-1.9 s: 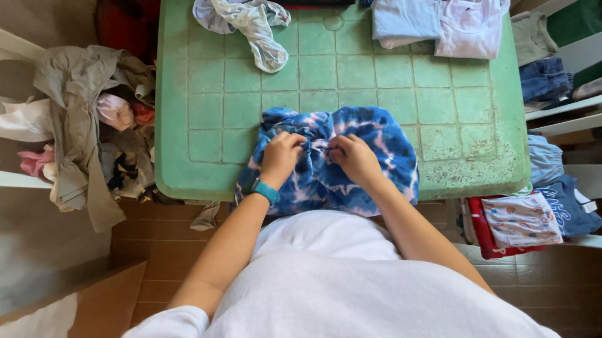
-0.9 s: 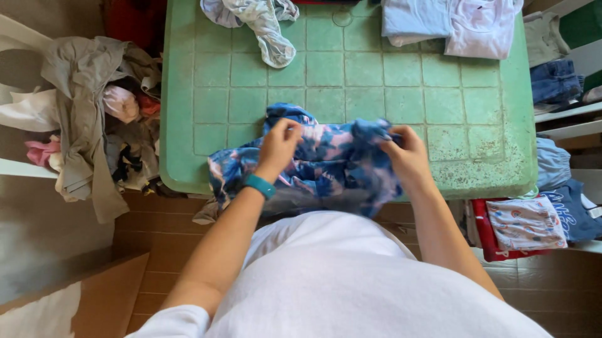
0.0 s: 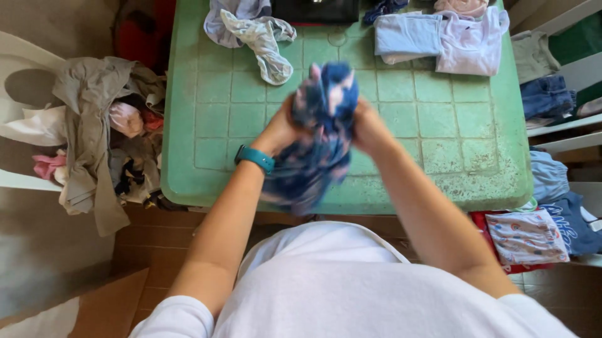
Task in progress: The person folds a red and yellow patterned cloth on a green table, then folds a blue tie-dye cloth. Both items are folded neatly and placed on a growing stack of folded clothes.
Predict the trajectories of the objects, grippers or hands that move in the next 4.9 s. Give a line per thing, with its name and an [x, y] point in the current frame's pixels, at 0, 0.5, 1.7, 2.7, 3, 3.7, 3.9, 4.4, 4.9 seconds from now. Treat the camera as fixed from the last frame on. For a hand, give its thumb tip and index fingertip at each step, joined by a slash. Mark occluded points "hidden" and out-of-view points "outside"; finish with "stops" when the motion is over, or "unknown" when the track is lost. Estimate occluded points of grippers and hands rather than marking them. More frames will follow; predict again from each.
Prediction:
blue and pink tie-dye garment: [318, 127] [329, 141] [349, 142] [303, 151] [307, 148] [340, 150] [331, 153] [344, 109] [321, 142]
left hand: [320, 131]/[306, 87] [248, 171]/[251, 167] [276, 159]/[276, 145] [158, 121]/[171, 127] [178, 133]/[210, 137] [195, 149]/[203, 144] [241, 147]/[226, 138] [145, 100]/[149, 95] [210, 157]/[202, 162]
right hand: [340, 98]/[329, 91] [405, 159]/[400, 147] [456, 118]/[457, 120] [365, 102]/[356, 102] [363, 150]/[367, 142] [462, 188]/[467, 186] [392, 133]/[407, 118] [532, 80]/[534, 79] [449, 154]/[452, 152]

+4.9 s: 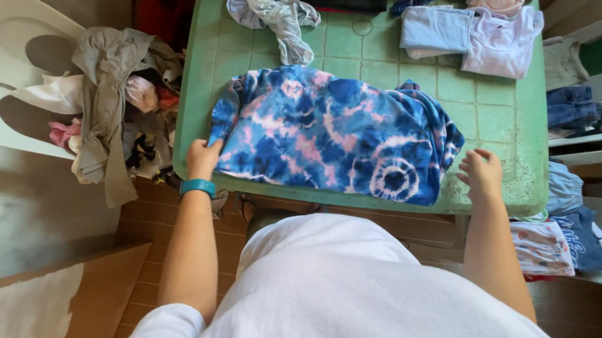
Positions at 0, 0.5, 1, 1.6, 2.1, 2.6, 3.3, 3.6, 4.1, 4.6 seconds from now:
blue and pink tie-dye garment: [334, 134] [338, 138] [351, 144] [403, 120] [413, 46] [421, 88] [397, 92] [403, 80] [427, 88] [421, 84]
left hand: [222, 141]/[213, 146] [257, 104]/[241, 103] [199, 79]/[209, 80] outside/[171, 3] outside outside outside outside outside outside
right hand: [465, 155]/[467, 154] [471, 120]/[468, 121] [524, 127]/[501, 113] outside outside outside outside outside outside outside

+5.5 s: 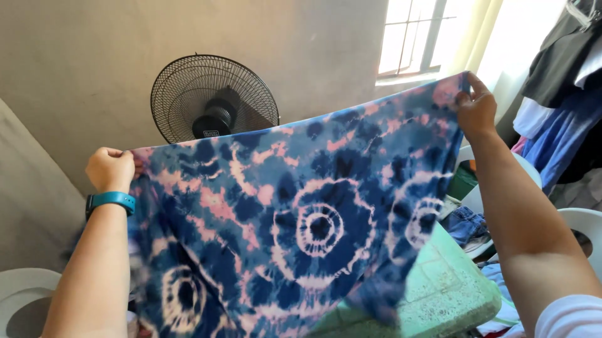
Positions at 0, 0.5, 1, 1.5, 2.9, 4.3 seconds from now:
blue and pink tie-dye garment: [296, 225] [304, 233] [317, 268] [305, 270] [315, 273] [317, 292]
left hand: [129, 151]/[128, 155] [128, 171]/[121, 175] [201, 221]/[194, 220] [242, 293]/[234, 282] outside [112, 283]/[110, 282]
right hand: [463, 93]/[469, 75] [487, 105]/[494, 88] [397, 158]/[398, 143] [348, 252]/[346, 238] [457, 304]/[465, 302] [422, 195]/[403, 201]

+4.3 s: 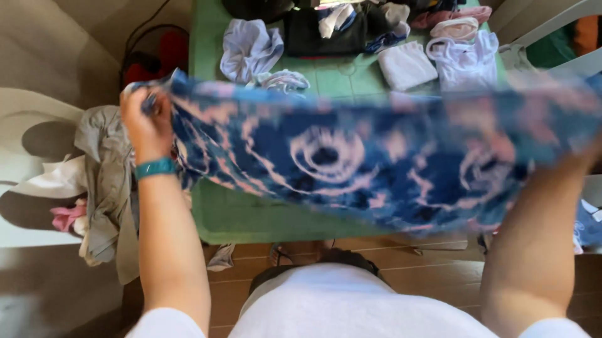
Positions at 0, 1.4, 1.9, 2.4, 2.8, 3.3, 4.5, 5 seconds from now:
blue and pink tie-dye garment: [357, 150] [328, 148] [330, 153] [330, 153] [324, 142] [336, 139] [336, 142] [333, 146]
folded light blue cloth: [412, 97] [444, 82] [416, 46] stops
crumpled pale mint-white garment: [281, 82] [281, 82] [285, 74] [274, 12] stops
left hand: [141, 93]/[137, 91] [316, 113]/[319, 103] [308, 92]/[310, 84] [266, 23]/outside [256, 83]/[255, 67] [232, 72]/[230, 73] [227, 69]/[226, 68] [229, 66]/[227, 65]
right hand: [551, 60]/[509, 65] [445, 63]/[439, 68] [440, 17]/[438, 19] [422, 41]/[447, 12] [408, 85]/[420, 72] [469, 76]/[469, 78] [464, 71]/[458, 70] [434, 87]/[436, 98]

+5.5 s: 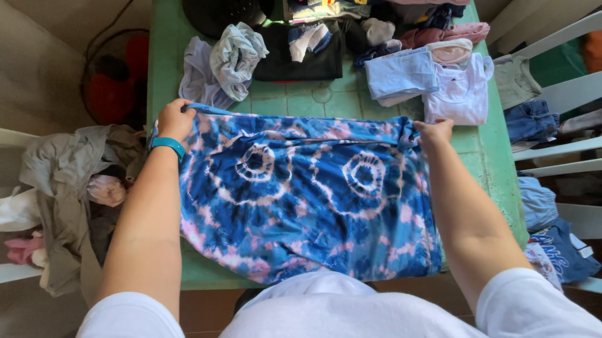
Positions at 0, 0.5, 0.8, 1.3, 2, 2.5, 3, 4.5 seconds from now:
blue and pink tie-dye garment: [309, 192] [308, 186] [310, 189] [321, 184] [314, 164] [315, 159] [303, 173] [315, 193]
left hand: [193, 109]/[191, 106] [187, 105]/[187, 104] [185, 101]/[183, 100] [188, 85]/[183, 88] [244, 191]/[236, 177] [251, 218]/[241, 212] [198, 225]/[189, 212] [225, 243]/[209, 230]
right hand: [415, 123]/[431, 122] [452, 97]/[455, 91] [465, 102]/[465, 93] [500, 72]/[498, 65] [380, 165]/[376, 158] [383, 240]/[392, 226] [426, 249]/[452, 247] [414, 226]/[421, 218]

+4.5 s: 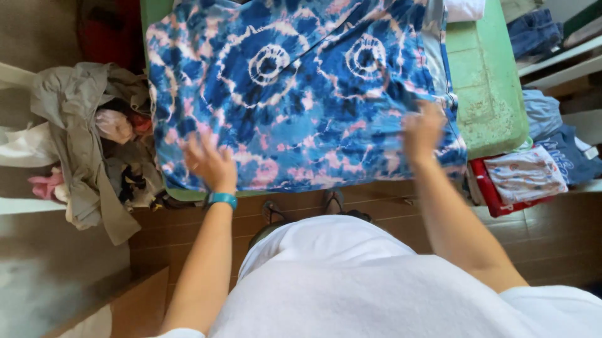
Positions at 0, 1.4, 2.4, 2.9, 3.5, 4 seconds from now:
blue and pink tie-dye garment: [306, 94] [311, 70] [320, 52] [308, 73] [302, 79] [301, 84]
left hand: [221, 148]/[204, 133] [302, 13]/outside [294, 39]/[281, 16] [237, 107]/[224, 87] [255, 162]/[254, 158] [194, 159]/[204, 153]
right hand: [405, 118]/[412, 110] [421, 6]/[431, 4] [437, 48]/[455, 36] [458, 105]/[472, 100] [299, 178]/[295, 146] [446, 153]/[440, 147]

